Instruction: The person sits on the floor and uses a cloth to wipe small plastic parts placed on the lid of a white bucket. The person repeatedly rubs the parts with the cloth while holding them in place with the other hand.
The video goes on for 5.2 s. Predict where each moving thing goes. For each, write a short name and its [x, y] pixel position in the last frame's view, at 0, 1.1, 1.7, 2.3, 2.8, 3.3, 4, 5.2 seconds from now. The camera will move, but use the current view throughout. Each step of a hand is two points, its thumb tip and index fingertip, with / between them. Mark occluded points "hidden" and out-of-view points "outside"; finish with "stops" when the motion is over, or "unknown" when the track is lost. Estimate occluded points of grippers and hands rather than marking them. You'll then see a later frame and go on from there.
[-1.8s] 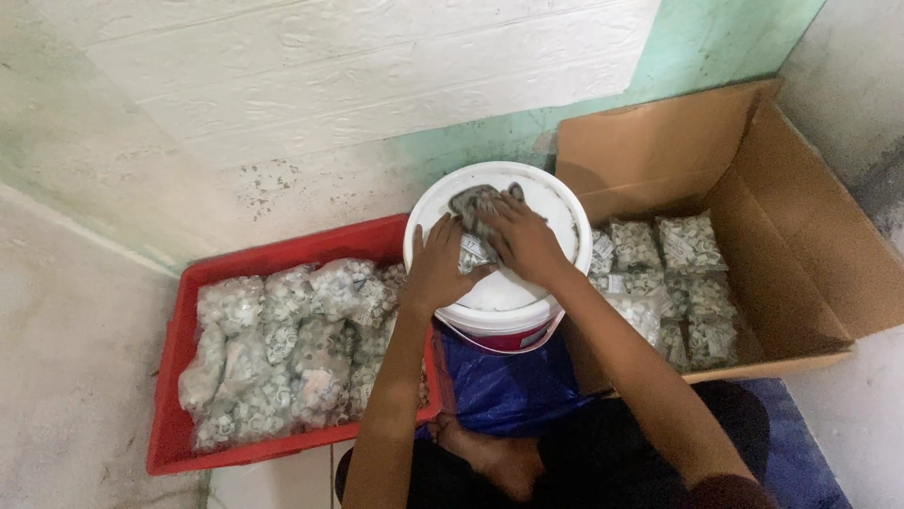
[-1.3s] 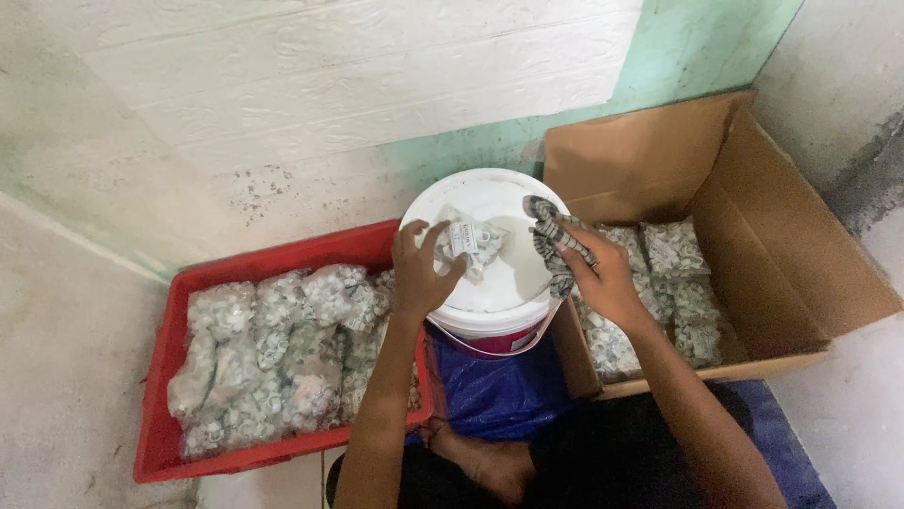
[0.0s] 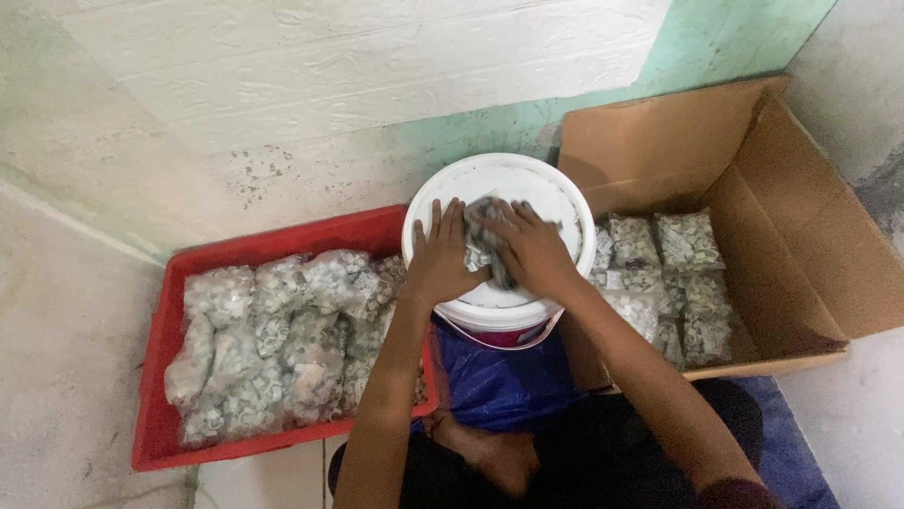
grey striped cloth: [490, 230] [491, 237] [500, 205] [558, 251] [511, 225] [492, 229] [511, 212] [510, 198]
left hand: [499, 270]/[462, 206] [498, 277]/[469, 218] [503, 271]/[468, 217] [473, 264]/[470, 217] [488, 282]/[465, 216] [495, 281]/[461, 215] [475, 266]/[457, 212] [507, 266]/[476, 220]
right hand: [501, 243]/[473, 216] [494, 250]/[479, 228] [481, 217]/[469, 194] [568, 270]/[564, 244] [491, 250]/[482, 218] [482, 253]/[472, 231] [502, 220]/[500, 210] [483, 205]/[489, 196]

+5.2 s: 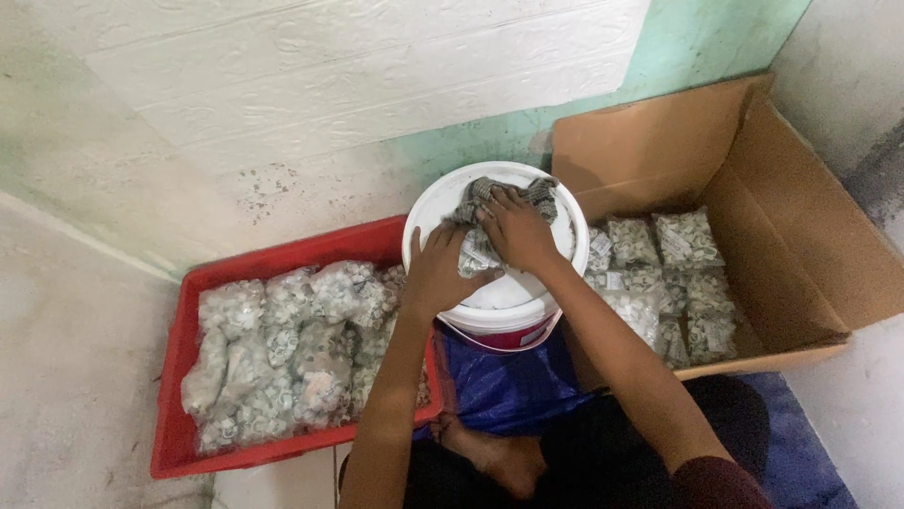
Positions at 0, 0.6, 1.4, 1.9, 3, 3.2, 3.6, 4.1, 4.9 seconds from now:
grey striped cloth: [501, 205] [532, 246] [488, 216] [500, 246] [488, 235] [506, 248] [495, 230] [510, 265] [504, 248]
clear bag of small plastic parts: [477, 250] [480, 246] [475, 262] hidden [465, 264] [466, 263] [471, 260] [480, 239] hidden
left hand: [500, 270]/[469, 228] [475, 270]/[467, 227] [495, 280]/[455, 225] [478, 283]/[459, 217] [482, 283]/[457, 255] [493, 277]/[467, 223] [497, 273]/[463, 226] [477, 280]/[451, 217] [480, 285]/[457, 227]
right hand: [475, 212]/[482, 204] [550, 247]/[540, 230] [460, 212]/[457, 197] [484, 261]/[472, 231] [479, 248]/[474, 224] [495, 280]/[480, 248] [462, 214]/[464, 201] [523, 286]/[499, 263] [477, 232]/[469, 217]

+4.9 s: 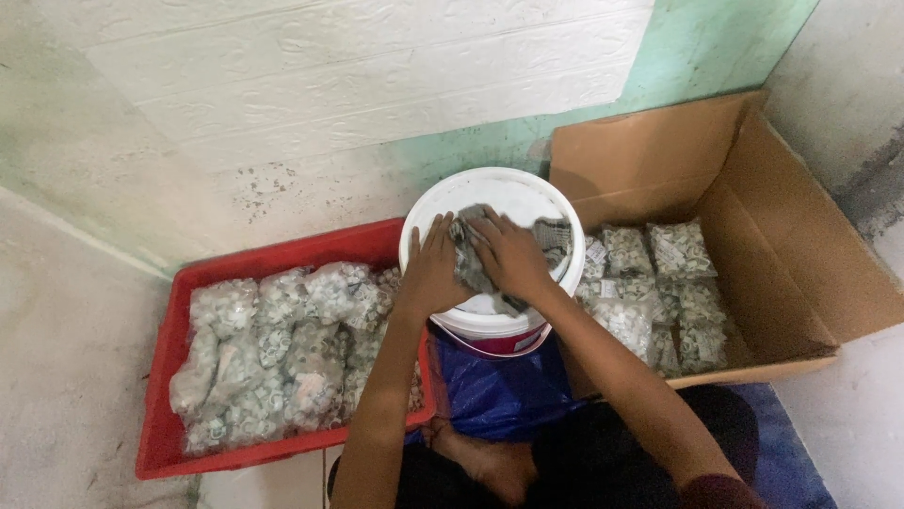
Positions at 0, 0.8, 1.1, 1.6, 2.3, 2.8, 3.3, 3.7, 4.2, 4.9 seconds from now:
grey striped cloth: [501, 252] [497, 200] [512, 194] [512, 194] [512, 194] [497, 191] [469, 231] [453, 231] [468, 258] [482, 259]
clear bag of small plastic parts: hidden [473, 250] [468, 259] [477, 254] [465, 266] [472, 256] [468, 263] [464, 268] [461, 272] [456, 276]
left hand: [477, 288]/[455, 230] [487, 287]/[460, 221] [477, 269]/[458, 220] [475, 269]/[469, 223] [472, 285]/[466, 252] [481, 288]/[464, 223] [475, 290]/[454, 237] [491, 281]/[450, 248] [484, 287]/[469, 236] [460, 277]/[451, 238]
right hand: [475, 236]/[468, 220] [486, 193]/[493, 156] [464, 250]/[457, 237] [465, 257]/[464, 216] [477, 282]/[468, 242] [513, 225]/[506, 181] [457, 262]/[464, 227] [464, 233]/[463, 203] [481, 296]/[478, 283] [495, 279]/[496, 267]

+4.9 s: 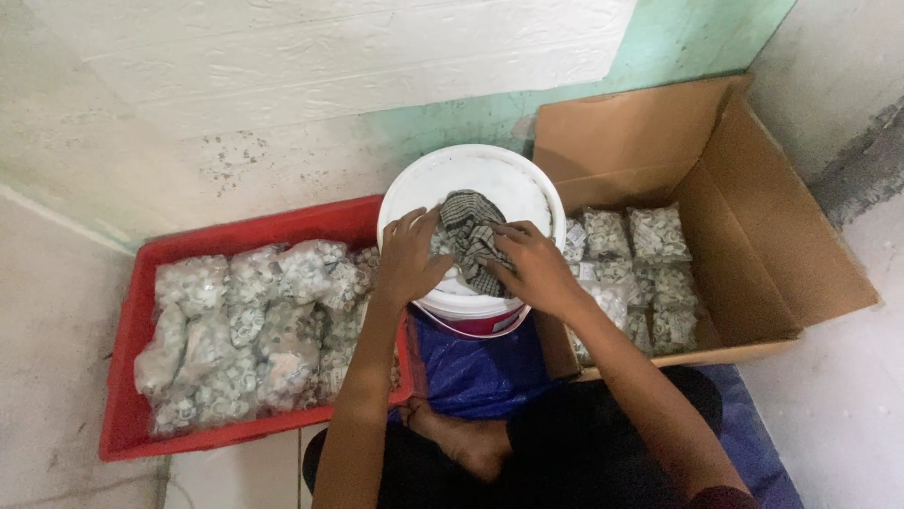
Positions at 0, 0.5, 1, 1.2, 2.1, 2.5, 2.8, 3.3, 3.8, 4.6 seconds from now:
grey striped cloth: [473, 238] [458, 204] [466, 215] [458, 195] [472, 216] [493, 239] [467, 211] [499, 170] stops
clear bag of small plastic parts: [445, 254] [458, 250] [459, 252] [469, 241] [455, 249] [454, 246] [474, 253] [464, 247] [465, 234] [468, 239]
left hand: [449, 255]/[441, 215] [479, 260]/[446, 213] [476, 263]/[449, 220] [476, 261]/[449, 220] [481, 274]/[449, 213] [471, 279]/[453, 207] [473, 277]/[450, 213] [467, 262]/[453, 210] [469, 262]/[463, 195] [490, 262]/[466, 208]
right hand: [486, 258]/[487, 246] [453, 203]/[456, 188] [474, 212]/[470, 196] [462, 196]/[465, 189] [449, 208]/[449, 200] [478, 256]/[474, 239] [455, 196]/[458, 182] [454, 210]/[451, 211] [459, 231]/[459, 200] [501, 212]/[489, 197]

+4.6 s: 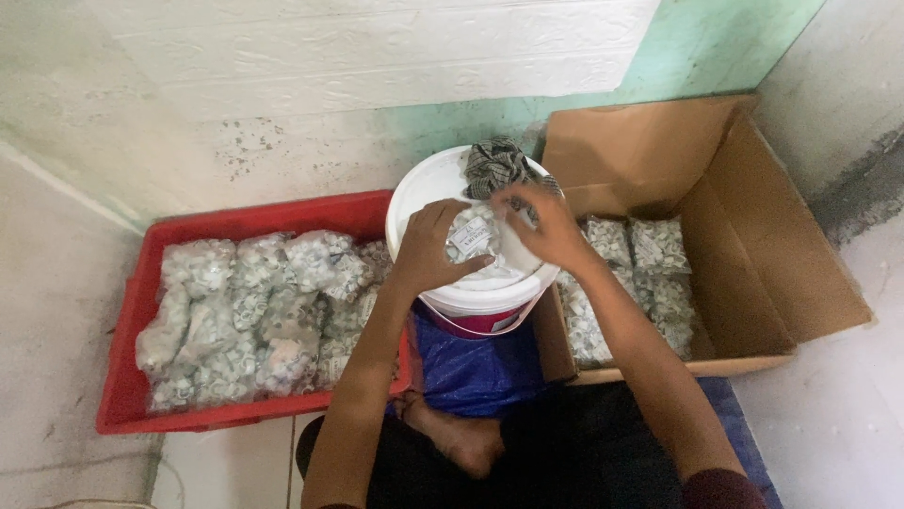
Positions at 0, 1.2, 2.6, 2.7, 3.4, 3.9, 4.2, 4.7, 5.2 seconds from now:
grey striped cloth: [503, 168] [520, 202] [512, 193] [501, 206] [518, 208] [522, 223] [534, 222] [503, 225] [504, 238]
left hand: [492, 260]/[471, 206] [497, 279]/[461, 211] [465, 256]/[465, 207] [481, 258]/[459, 199] [482, 263]/[453, 211] [475, 268]/[454, 201] [469, 258]/[466, 209] [480, 275]/[450, 207] [474, 274]/[447, 204]
right hand: [505, 212]/[494, 196] [465, 193]/[464, 168] [520, 175]/[512, 149] [492, 193]/[481, 171] [466, 205]/[456, 183] [510, 275]/[481, 240] [547, 233]/[552, 186] [460, 219]/[459, 197] [485, 269]/[473, 249]

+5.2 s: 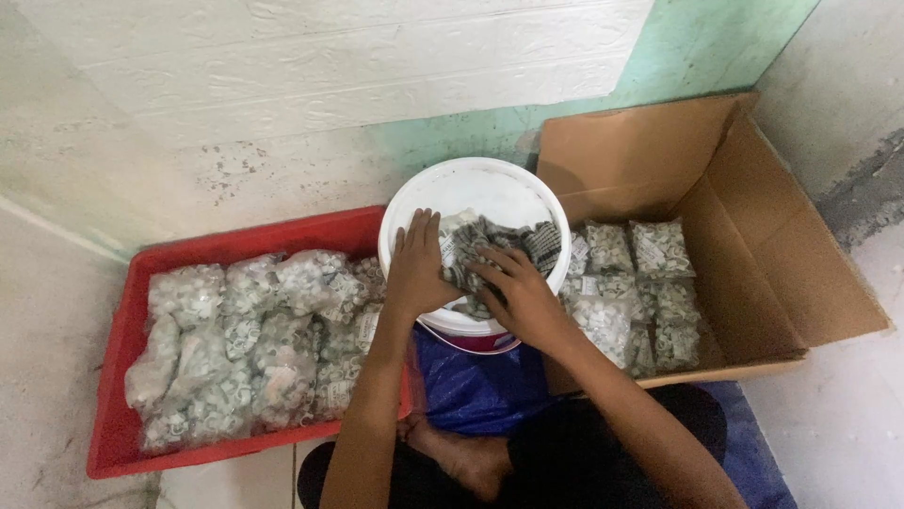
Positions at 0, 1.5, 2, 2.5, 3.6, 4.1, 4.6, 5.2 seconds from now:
grey striped cloth: [497, 253] [504, 245] [489, 220] [504, 258] [485, 245] [521, 244] stops
clear bag of small plastic parts: [456, 239] [452, 253] [452, 253] [461, 247] [441, 264] [456, 253] [453, 253] [455, 262]
left hand: [469, 287]/[438, 217] [478, 276]/[440, 217] [475, 282]/[449, 230] [482, 285]/[451, 214] [444, 280]/[425, 197] [474, 292]/[451, 211] [458, 255]/[444, 210] [458, 300]/[458, 239]
right hand: [480, 284]/[466, 264] [468, 257]/[457, 239] [453, 215]/[449, 206] [489, 255]/[473, 238] [440, 247]/[432, 232] [501, 220]/[479, 196] [451, 258]/[455, 207] [477, 290]/[466, 238]

